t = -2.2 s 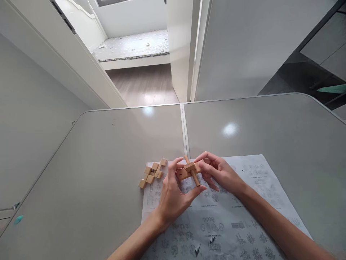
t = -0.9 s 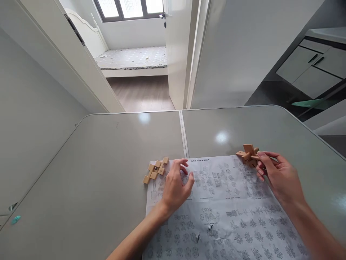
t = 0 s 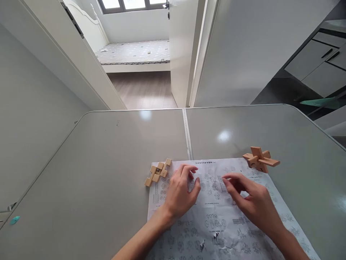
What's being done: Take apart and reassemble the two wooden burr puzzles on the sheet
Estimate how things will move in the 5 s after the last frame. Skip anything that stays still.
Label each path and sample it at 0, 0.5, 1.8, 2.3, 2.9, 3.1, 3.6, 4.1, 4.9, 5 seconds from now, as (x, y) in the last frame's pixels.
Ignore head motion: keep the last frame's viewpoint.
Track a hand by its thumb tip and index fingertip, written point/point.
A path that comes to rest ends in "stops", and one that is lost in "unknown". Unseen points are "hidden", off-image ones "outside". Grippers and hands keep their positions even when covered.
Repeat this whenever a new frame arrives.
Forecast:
notched wooden block marked 1: (151, 176) (151, 176) (159, 180) (151, 176) (151, 177) (153, 180) (152, 183) (150, 188) stops
notched wooden block marked 3: (166, 168) (166, 168) (166, 168) (169, 170) (170, 168) (165, 171) (160, 178) (156, 185) (151, 186) (152, 188)
left hand: (196, 180)/(198, 173) (162, 180)/(157, 165) (162, 188)/(159, 168) (157, 183)/(150, 165) (158, 183)/(150, 162) (162, 188)/(151, 162) (155, 195)/(157, 170) (148, 192)/(164, 181) (145, 187)/(164, 185) (147, 187)/(164, 186)
right hand: (224, 184)/(223, 184) (211, 188)/(208, 189) (183, 183)/(176, 168) (174, 179)/(167, 166) (171, 179)/(168, 159) (168, 184)/(161, 164) (171, 188)/(150, 168) (177, 190)/(142, 177) (166, 193)/(140, 175) (165, 195)/(141, 181)

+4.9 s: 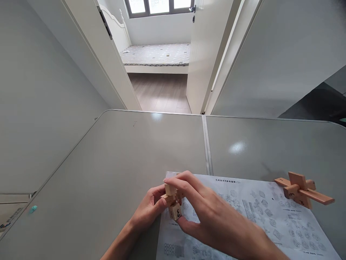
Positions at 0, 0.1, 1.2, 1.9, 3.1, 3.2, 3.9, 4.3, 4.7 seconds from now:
notched wooden block marked 1: (168, 199) (168, 200) (183, 191) (172, 191) (170, 192) (168, 192) (173, 189) (172, 196) (170, 197)
notched wooden block marked 2: (181, 183) (181, 183) (181, 183) (181, 183) (181, 183) (181, 183) (181, 183) (183, 184) (184, 192)
notched wooden block marked 3: (174, 202) (174, 205) (177, 192) (178, 202) hidden hidden (167, 182) (172, 181) (172, 182)
left hand: (166, 201)/(182, 198) (168, 202)/(183, 200) (173, 188)/(185, 187) (181, 189)/(188, 191) (181, 193)/(181, 196) (182, 192)/(181, 191) (167, 180)/(167, 176) (169, 180)/(174, 177) (164, 181)/(168, 177)
right hand: (188, 211)/(162, 186) (187, 213)/(163, 194) (180, 197)/(169, 179) (190, 201)/(171, 197) (183, 201)/(171, 201) (182, 201)/(167, 194) (193, 194)/(185, 177) (186, 194)/(180, 177) (182, 195)/(179, 190)

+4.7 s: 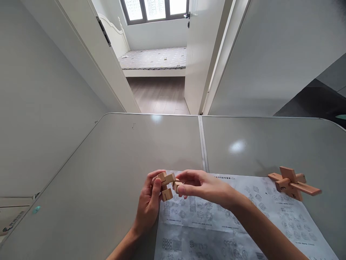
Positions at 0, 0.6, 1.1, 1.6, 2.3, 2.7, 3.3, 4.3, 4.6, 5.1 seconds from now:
notched wooden block marked 1: (167, 194) (169, 186) (172, 191) (173, 193) (173, 195) (175, 195) (173, 191) (169, 195) (173, 187) (264, 189)
notched wooden block marked 2: (177, 186) (175, 181) (177, 184) (178, 186) (176, 187) (178, 189) (177, 185) (170, 186) (175, 181) (265, 185)
notched wooden block marked 3: (168, 179) (163, 185) (164, 187) (166, 189) (165, 190) (168, 190) (167, 186) (163, 191) (169, 181) (256, 184)
left hand: (160, 178)/(165, 175) (170, 190)/(169, 174) (184, 202)/(172, 177) (185, 205)/(175, 179) (185, 209)/(172, 179) (182, 206)/(173, 182) (183, 203)/(171, 178) (177, 215)/(172, 180) (176, 203)/(170, 170) (173, 184)/(173, 180)
right hand: (176, 190)/(174, 187) (172, 180)/(171, 187) (174, 186)/(170, 192) (173, 190)/(171, 199) (174, 188)/(168, 202) (179, 190)/(167, 198) (178, 178)/(170, 201) (172, 181)/(187, 203) (179, 179)/(192, 207) (273, 193)/(276, 211)

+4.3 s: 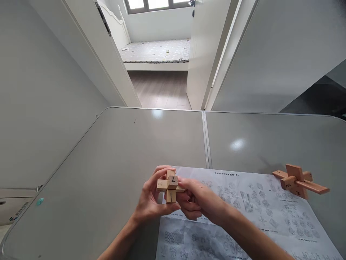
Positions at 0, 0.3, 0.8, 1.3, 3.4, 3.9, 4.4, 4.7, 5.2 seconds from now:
notched wooden block marked 1: (171, 189) (176, 182) (269, 185) (272, 188) (266, 181) stops
notched wooden block marked 2: (172, 181) (177, 177) (273, 183) (278, 184) (261, 174) stops
notched wooden block marked 3: (164, 186) (170, 177) (264, 182) (267, 184) (270, 182) stops
left hand: (180, 210)/(175, 175) (179, 197)/(172, 165) (176, 179)/(175, 175) (175, 180)/(176, 178) unknown
right hand: (175, 176)/(190, 197) (183, 174)/(195, 202) (277, 189)/(279, 208) (280, 188)/(279, 208) unknown

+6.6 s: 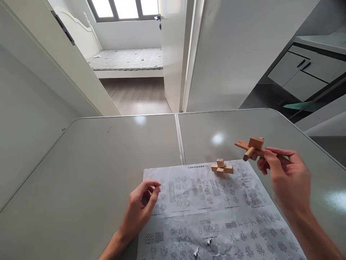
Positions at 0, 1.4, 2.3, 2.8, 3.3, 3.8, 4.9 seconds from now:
flat wooden puzzle slat marked 1: (250, 148) (175, 173) (175, 172) (175, 172) (175, 172) (175, 173) (178, 172)
crossed pair of flat wooden puzzle slats: (255, 148) (177, 172) (177, 172) (177, 172) (178, 172) (179, 173) (150, 159)
left hand: (158, 189)/(159, 190) (158, 190)/(160, 189) (168, 168)/(169, 165) (168, 168)/(169, 165) (171, 177)/(175, 159) (186, 196)/(179, 162) (162, 164)/(145, 153)
right hand: (261, 150)/(264, 154) (186, 172)/(185, 172) (186, 171)/(183, 171) (185, 170)/(182, 170) (186, 171)/(182, 171) (186, 171)/(183, 170) (188, 172)/(186, 172)

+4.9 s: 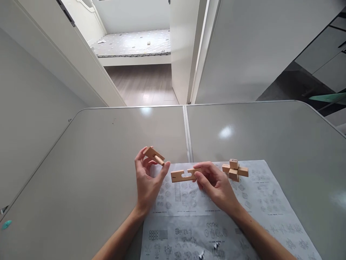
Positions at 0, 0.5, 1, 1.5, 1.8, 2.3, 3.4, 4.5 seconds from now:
crossed pair of flat wooden puzzle slats: (155, 156) (164, 158) (167, 161) (163, 160) (173, 169) (178, 178) (178, 188) (178, 184)
left hand: (168, 161)/(149, 148) (173, 167)/(163, 150) (166, 169)/(169, 153) (150, 160)/(169, 153) (161, 168)/(179, 161) (167, 179)/(188, 169) (177, 173)/(191, 186) (169, 183)/(187, 184)
right hand: (196, 172)/(193, 171) (193, 173)/(191, 172) (189, 177)/(187, 175) (190, 176)/(187, 171) (192, 178)/(189, 165) (192, 178)/(187, 174) (188, 186)/(188, 189) (190, 187)/(190, 191)

